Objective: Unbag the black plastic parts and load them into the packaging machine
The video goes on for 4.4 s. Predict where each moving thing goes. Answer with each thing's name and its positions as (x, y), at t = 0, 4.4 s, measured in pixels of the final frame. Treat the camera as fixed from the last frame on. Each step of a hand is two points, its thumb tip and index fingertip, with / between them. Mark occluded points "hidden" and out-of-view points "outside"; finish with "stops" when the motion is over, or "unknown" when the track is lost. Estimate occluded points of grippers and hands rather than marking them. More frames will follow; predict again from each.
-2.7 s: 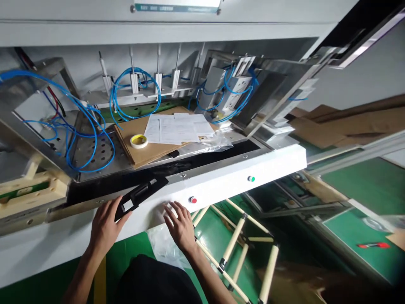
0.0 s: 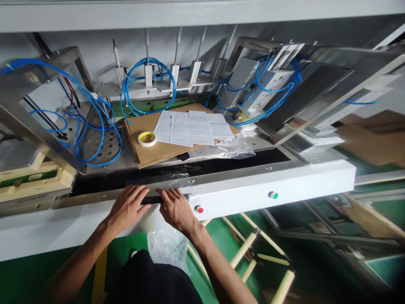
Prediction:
left hand: (148, 203)/(150, 192) outside

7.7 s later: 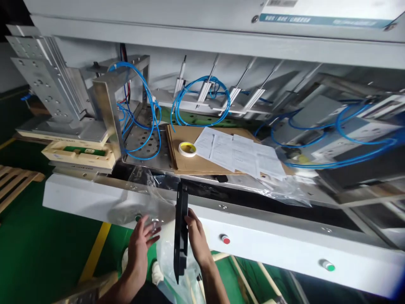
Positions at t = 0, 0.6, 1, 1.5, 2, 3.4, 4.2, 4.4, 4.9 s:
black plastic panel: (182, 230) (195, 234) (211, 238) (199, 238) (115, 203) (74, 141) (79, 148) stops
clear plastic bag: (149, 203) (159, 195) (170, 191) (173, 187) stops
left hand: (140, 218)/(147, 215) (157, 196)/(157, 187) (166, 189)/(165, 183) (166, 205)/(169, 196) (108, 216)/(114, 196) (94, 220)/(94, 208) (69, 164)/(63, 155) (107, 220)/(110, 210) (133, 243)/(136, 229)
right hand: (186, 213)/(182, 207) (202, 218)/(197, 214) (220, 224)/(208, 218) (207, 224)/(203, 217) (123, 210)/(124, 187) (88, 148)/(93, 140) (93, 181)/(95, 167) (114, 241)/(107, 229) (301, 274)/(309, 272)

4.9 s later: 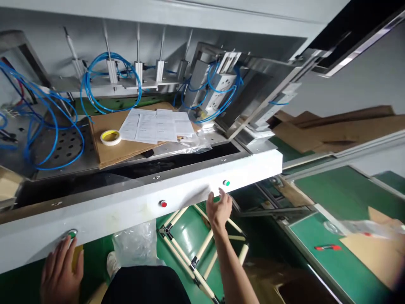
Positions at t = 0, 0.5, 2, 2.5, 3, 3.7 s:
clear plastic bag: (111, 185) (111, 185) (132, 186) (134, 189) (128, 185) (122, 176)
left hand: (80, 251)/(72, 237) (82, 245)/(71, 233) (76, 242)/(81, 234) (43, 271)/(29, 259) (84, 200)/(92, 202) (95, 175)/(94, 176)
right hand: (209, 191)/(214, 187) (217, 185)/(221, 180) (145, 156)/(146, 163) (147, 160)/(146, 164) (149, 163)/(149, 165) (139, 174)/(142, 169)

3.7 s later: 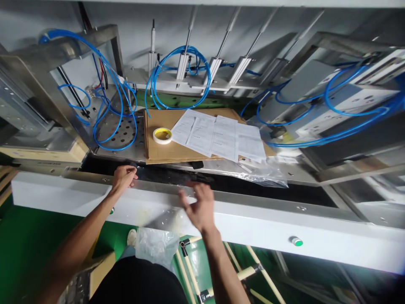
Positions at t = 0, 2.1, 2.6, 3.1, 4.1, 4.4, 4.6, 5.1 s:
black plastic panel: hidden outside outside (73, 303) outside outside outside outside
clear plastic bag: hidden outside outside (73, 303) outside outside outside outside
left hand: (137, 168)/(136, 169) outside unknown

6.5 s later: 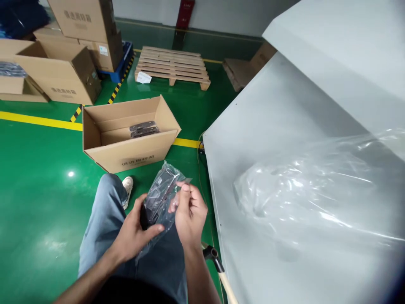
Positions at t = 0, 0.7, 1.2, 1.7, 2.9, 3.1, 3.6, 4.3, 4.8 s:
black plastic panel: (158, 203) (137, 193) (126, 193) (130, 185) (137, 217) (152, 218) (158, 219) (160, 238) (167, 242)
clear plastic bag: (162, 203) (148, 196) (134, 194) (136, 190) (148, 223) (158, 213) (166, 209) (167, 239) (171, 240)
left hand: (158, 218)/(150, 195) (141, 194)/(142, 195) (128, 177)/(135, 193) (135, 185)/(133, 186) (140, 205)/(145, 212) (147, 207)/(150, 201) (159, 206)/(163, 191) (149, 213)/(156, 202) (165, 206)/(169, 200)
right hand: (186, 183)/(174, 184) (182, 188)/(182, 178) (151, 221)/(147, 217) (157, 205)/(159, 192) (171, 194)/(164, 199) (173, 200)/(164, 211) (173, 209)/(165, 217) (184, 217)/(175, 220) (179, 225)/(170, 221)

